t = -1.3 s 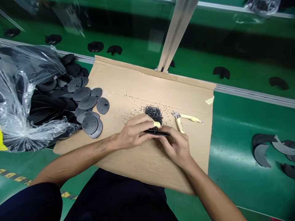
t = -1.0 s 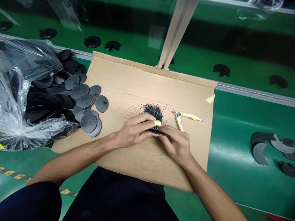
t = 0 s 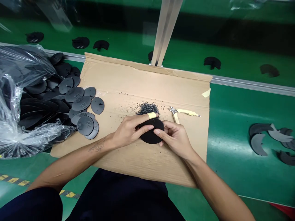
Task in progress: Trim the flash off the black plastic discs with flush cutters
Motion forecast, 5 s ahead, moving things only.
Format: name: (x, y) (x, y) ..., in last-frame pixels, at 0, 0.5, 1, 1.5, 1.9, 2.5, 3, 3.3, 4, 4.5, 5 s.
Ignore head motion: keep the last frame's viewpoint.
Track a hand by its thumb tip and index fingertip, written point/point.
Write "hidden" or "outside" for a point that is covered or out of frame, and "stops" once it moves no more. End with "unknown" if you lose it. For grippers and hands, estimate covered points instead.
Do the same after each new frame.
yellow-handled flush cutters: (177, 113) (177, 113) (177, 113) (177, 113) (177, 114) (163, 127) (162, 127) (163, 128) (167, 119) (175, 127) (177, 136)
black plastic disc stack: (152, 131) (150, 128) (150, 130) (149, 130) (144, 122) (144, 124) (145, 127) (146, 128) (143, 121) (148, 123) (148, 129)
left hand: (153, 126)/(159, 114) (156, 132)/(156, 122) (155, 133)/(155, 126) (155, 134)/(158, 125) (150, 124)/(151, 114) (151, 127)/(150, 120) (151, 132)/(151, 122) (152, 131)/(153, 123) (150, 125)/(150, 117) (148, 126)/(147, 117) (146, 124)/(153, 122)
right hand: (153, 130)/(155, 132) (154, 130)/(153, 134) (154, 133)/(149, 130) (154, 132)/(149, 130) (169, 122)/(176, 107) (160, 131)/(159, 117) (160, 130)/(158, 119) (160, 130)/(159, 121) (163, 122)/(163, 112) (161, 132)/(164, 118) (166, 132)/(164, 124)

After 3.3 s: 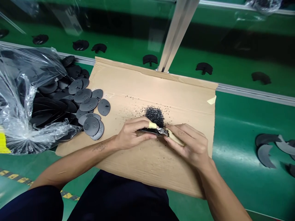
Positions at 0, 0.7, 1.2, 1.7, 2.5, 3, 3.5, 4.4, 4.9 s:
yellow-handled flush cutters: (170, 133) (173, 124) (182, 134) (185, 143) (172, 136) (171, 135) (170, 135) (175, 131) (174, 142)
black plastic disc stack: (152, 132) (149, 125) (154, 128) (155, 133) (156, 138) (155, 136) (156, 135) (153, 130) (155, 135)
left hand: (158, 136)/(159, 128) (156, 129)/(156, 121) (154, 130)/(154, 121) (152, 128)/(160, 127) (153, 133)/(157, 131) (156, 135)/(158, 130) (156, 136)/(158, 130) (148, 126)/(154, 125) (157, 139)/(160, 131)
right hand: (166, 135)/(165, 126) (169, 127)/(169, 117) (167, 137)/(171, 123) (172, 137)/(171, 130) (167, 133)/(164, 126) (167, 131)/(165, 126) (168, 130)/(164, 128) (172, 128)/(169, 123) (167, 135)/(166, 136)

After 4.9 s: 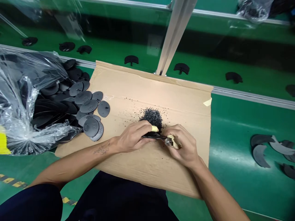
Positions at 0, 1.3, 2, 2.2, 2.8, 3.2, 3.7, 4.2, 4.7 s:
yellow-handled flush cutters: (172, 142) (183, 117) (184, 116) (185, 113) (182, 118) stops
black plastic disc stack: (153, 136) (112, 48) (104, 49) stops
black crescent plastic pieces: (84, 49) (84, 49) (84, 38) (73, 19) (167, 142) (169, 138) (169, 136) (165, 142) (164, 136)
black oval plastic disc: (104, 109) (104, 109) (104, 109) (104, 109) (120, 112) (134, 115) (156, 130) (157, 134) (159, 134)
left hand: (156, 139)/(158, 131) (112, 47)/(108, 44) (98, 37)/(97, 28) (82, 22)/(85, 29) (123, 113)/(124, 111) (131, 112)/(131, 111) (154, 130)/(150, 127) (154, 134)/(150, 132) (156, 133)/(159, 122)
right hand: (165, 136)/(164, 136) (179, 117)/(180, 112) (178, 116)/(181, 109) (180, 115)/(181, 108) (163, 131)/(162, 130) (164, 127)/(161, 124) (163, 131)/(161, 128) (158, 139)/(154, 129) (157, 135)/(156, 128)

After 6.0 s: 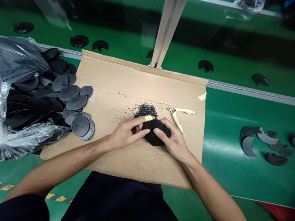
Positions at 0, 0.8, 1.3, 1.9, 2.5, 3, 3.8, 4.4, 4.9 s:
yellow-handled flush cutters: (176, 113) (176, 113) (176, 113) (176, 113) (176, 113) (176, 113) (176, 113) (176, 113) (170, 126)
black crescent plastic pieces: (158, 133) (155, 133) (155, 134) (155, 134) (153, 134) (148, 133) (149, 134) (140, 125) (140, 126)
black oval plastic disc: (153, 130) (152, 132) (153, 133) (153, 133) (152, 133) (147, 133) (148, 133) (140, 125) (140, 126)
left hand: (149, 130)/(154, 118) (151, 129)/(155, 118) (151, 132)/(156, 117) (151, 133)/(155, 122) (153, 135)/(154, 128) (150, 134)/(155, 127) (149, 135)/(152, 129) (149, 129)/(152, 119) (149, 130)/(151, 121)
right hand: (154, 128)/(155, 128) (154, 130)/(152, 127) (155, 129)/(151, 129) (154, 132)/(150, 127) (156, 135)/(150, 130) (154, 134)/(148, 129) (155, 135)/(147, 129) (169, 122)/(175, 105) (168, 130)/(164, 117)

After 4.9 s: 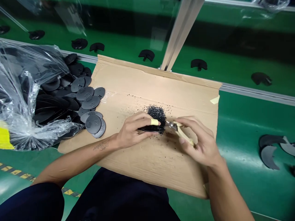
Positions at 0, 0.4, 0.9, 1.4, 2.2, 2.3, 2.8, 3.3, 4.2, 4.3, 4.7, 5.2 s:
yellow-handled flush cutters: (180, 130) (173, 133) (172, 131) (173, 132) (174, 136) (173, 141) (179, 129) (174, 133) (174, 135) (173, 136) (172, 132) (175, 135)
black crescent plastic pieces: (149, 128) (151, 130) (152, 129) (150, 129) (155, 132) (155, 132) (157, 129) (158, 134) (159, 135) (159, 138) (160, 135) (155, 130)
black oval plastic disc: (149, 128) (151, 130) (152, 129) (150, 129) (155, 132) (155, 132) (157, 129) (157, 132) (158, 134) (158, 136) (159, 134) (155, 130)
left hand: (159, 132)/(161, 123) (159, 135)/(162, 125) (159, 136)/(162, 125) (160, 135)/(161, 125) (159, 135)/(157, 129) (157, 133)/(159, 129) (153, 127)/(160, 124) (154, 131)/(161, 127) (154, 132)/(162, 129) (153, 131)/(162, 129) (150, 129)/(164, 128) (155, 129)/(162, 126)
right hand: (178, 134)/(174, 120) (168, 137)/(168, 124) (170, 135)/(167, 124) (169, 135)/(167, 125) (168, 136)/(169, 128) (166, 139)/(166, 132) (175, 130)/(173, 122) (171, 131)/(169, 125) (172, 131)/(169, 127) (171, 134)/(168, 128) (171, 131)/(167, 124) (169, 135)/(170, 129)

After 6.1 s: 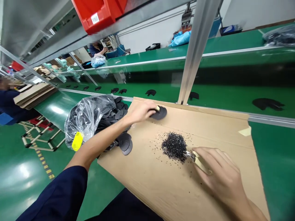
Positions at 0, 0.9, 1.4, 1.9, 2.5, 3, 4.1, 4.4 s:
yellow-handled flush cutters: (196, 159) (208, 150) (214, 145) stops
black crescent plastic pieces: (158, 112) (135, 94) stops
black oval plastic disc: (158, 112) (135, 94) stops
black crescent plastic pieces: (123, 91) (125, 90) (161, 106) (200, 150) (199, 159) (191, 160) (187, 160) (187, 160)
black oval plastic disc: (130, 122) (130, 122) (130, 122) (131, 119) (189, 161) (179, 156) (178, 158) (178, 158)
left hand: (154, 111)/(157, 111) (133, 86)/(131, 86) (151, 106)/(154, 102) (131, 121)/(132, 121) (192, 166)/(184, 159) (181, 155)/(175, 153) (178, 157)/(178, 147) (179, 157)/(176, 156)

